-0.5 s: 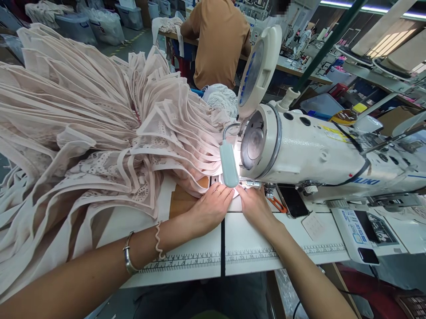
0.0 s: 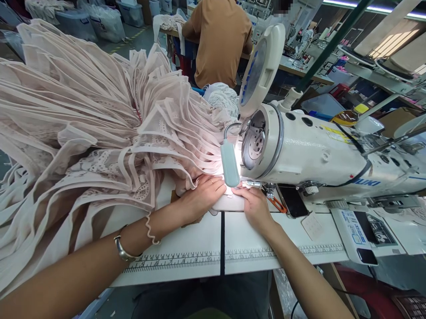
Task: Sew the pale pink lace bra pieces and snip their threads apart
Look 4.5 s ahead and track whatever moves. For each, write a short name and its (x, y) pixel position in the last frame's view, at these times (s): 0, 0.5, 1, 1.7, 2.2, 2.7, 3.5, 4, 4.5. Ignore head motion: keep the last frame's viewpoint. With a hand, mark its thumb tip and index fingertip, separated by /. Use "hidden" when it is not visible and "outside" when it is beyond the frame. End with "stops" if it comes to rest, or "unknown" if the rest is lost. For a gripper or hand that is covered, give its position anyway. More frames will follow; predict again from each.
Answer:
bundle of pale pink lace bra pieces: (123, 135) (124, 135) (124, 134) (121, 136) (123, 135) (125, 132) (125, 133) (123, 136) (127, 146)
right hand: (247, 194)/(231, 190) (248, 195)/(233, 189) (234, 197)/(234, 203) (239, 196)/(234, 198) (242, 203)/(230, 199) (245, 198)/(232, 200) (244, 198)/(231, 190) (245, 195)/(232, 186) (244, 189)/(238, 182)

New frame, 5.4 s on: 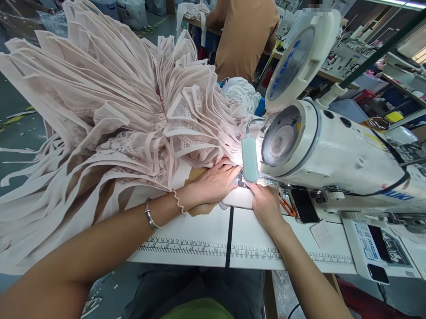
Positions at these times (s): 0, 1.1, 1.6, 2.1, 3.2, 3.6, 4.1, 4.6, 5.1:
bundle of pale pink lace bra pieces: (146, 124) (148, 117) (147, 120) (146, 123) (119, 113) (120, 127) (125, 148) (123, 158) (123, 158)
orange-handled thread snips: (288, 206) (288, 206) (288, 206) (286, 204) (223, 188) (255, 227) (277, 294) outside outside
left hand: (237, 182)/(237, 179) (236, 182)/(235, 181) (236, 180)/(239, 177) (231, 167)/(231, 175) (210, 190)/(204, 194) (193, 211)/(188, 214) (194, 260)/(194, 257) outside/(212, 300) outside/(210, 317)
right hand: (257, 192)/(244, 182) (256, 192)/(243, 178) (255, 191)/(243, 179) (280, 197)/(279, 195) (224, 190)/(224, 194) (245, 224)/(237, 224) (257, 285)/(245, 280) outside/(202, 291) outside

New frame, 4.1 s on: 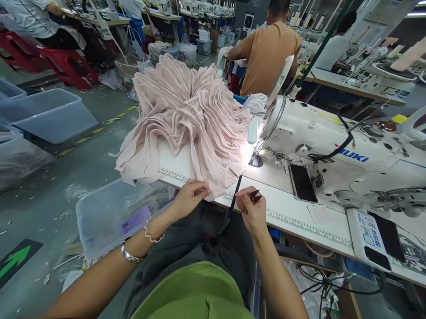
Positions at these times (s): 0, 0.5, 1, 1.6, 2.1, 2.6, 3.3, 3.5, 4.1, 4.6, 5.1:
orange-handled thread snips: (254, 197) (207, 219) (200, 235) (204, 237) stops
left hand: (209, 190)/(208, 193) (213, 224)/(216, 210) (201, 225)/(213, 226) (212, 241)/(209, 233) (210, 237)/(210, 233) (208, 236)/(209, 233) (208, 234)/(208, 235) (209, 233)/(207, 235) (209, 236)/(209, 234) stops
right hand: (243, 193)/(238, 197) (211, 222)/(211, 198) (230, 226)/(228, 230) (219, 228)/(217, 229) stops

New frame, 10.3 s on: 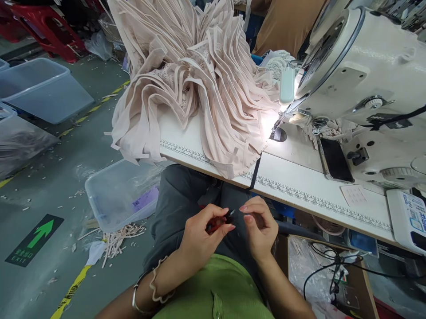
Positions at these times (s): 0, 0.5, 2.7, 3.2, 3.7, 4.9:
orange-handled thread snips: (222, 219) (223, 220) hidden (273, 185) (278, 185) (233, 213)
right hand: (246, 211)/(244, 213) (256, 210)/(245, 218) (353, 180)/(344, 177) (313, 167)/(317, 162) (296, 177)/(280, 174) (229, 208)/(222, 218)

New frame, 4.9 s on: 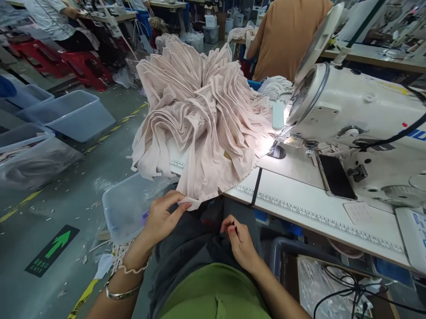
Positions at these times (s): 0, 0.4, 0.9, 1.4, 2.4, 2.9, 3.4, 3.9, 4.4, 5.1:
bundle of pale pink lace bra pieces: (200, 111) (190, 125) (191, 126) (193, 125) (194, 124) (192, 124) (193, 121) (194, 123) (190, 119) (189, 120)
orange-handled thread snips: (234, 229) (208, 233) (211, 233) (212, 234) (214, 232) (230, 221) (241, 224) (250, 212) (274, 189) (270, 172)
left hand: (192, 200)/(191, 206) (190, 224)/(189, 230) (193, 231)/(193, 236) (193, 232)/(193, 236) (195, 234)/(198, 244) (190, 233)/(194, 242) (226, 213)/(234, 204) (229, 208)/(236, 212) (233, 202)/(238, 205) (253, 188)/(249, 181)
right hand: (229, 225)/(223, 234) (210, 222)/(203, 243) (213, 221)/(207, 246) (213, 221)/(209, 247) (214, 223)/(212, 244) (234, 214)/(227, 232) (249, 220)/(237, 234) (251, 203)/(243, 221) (273, 191)/(274, 192) (274, 174)/(275, 175)

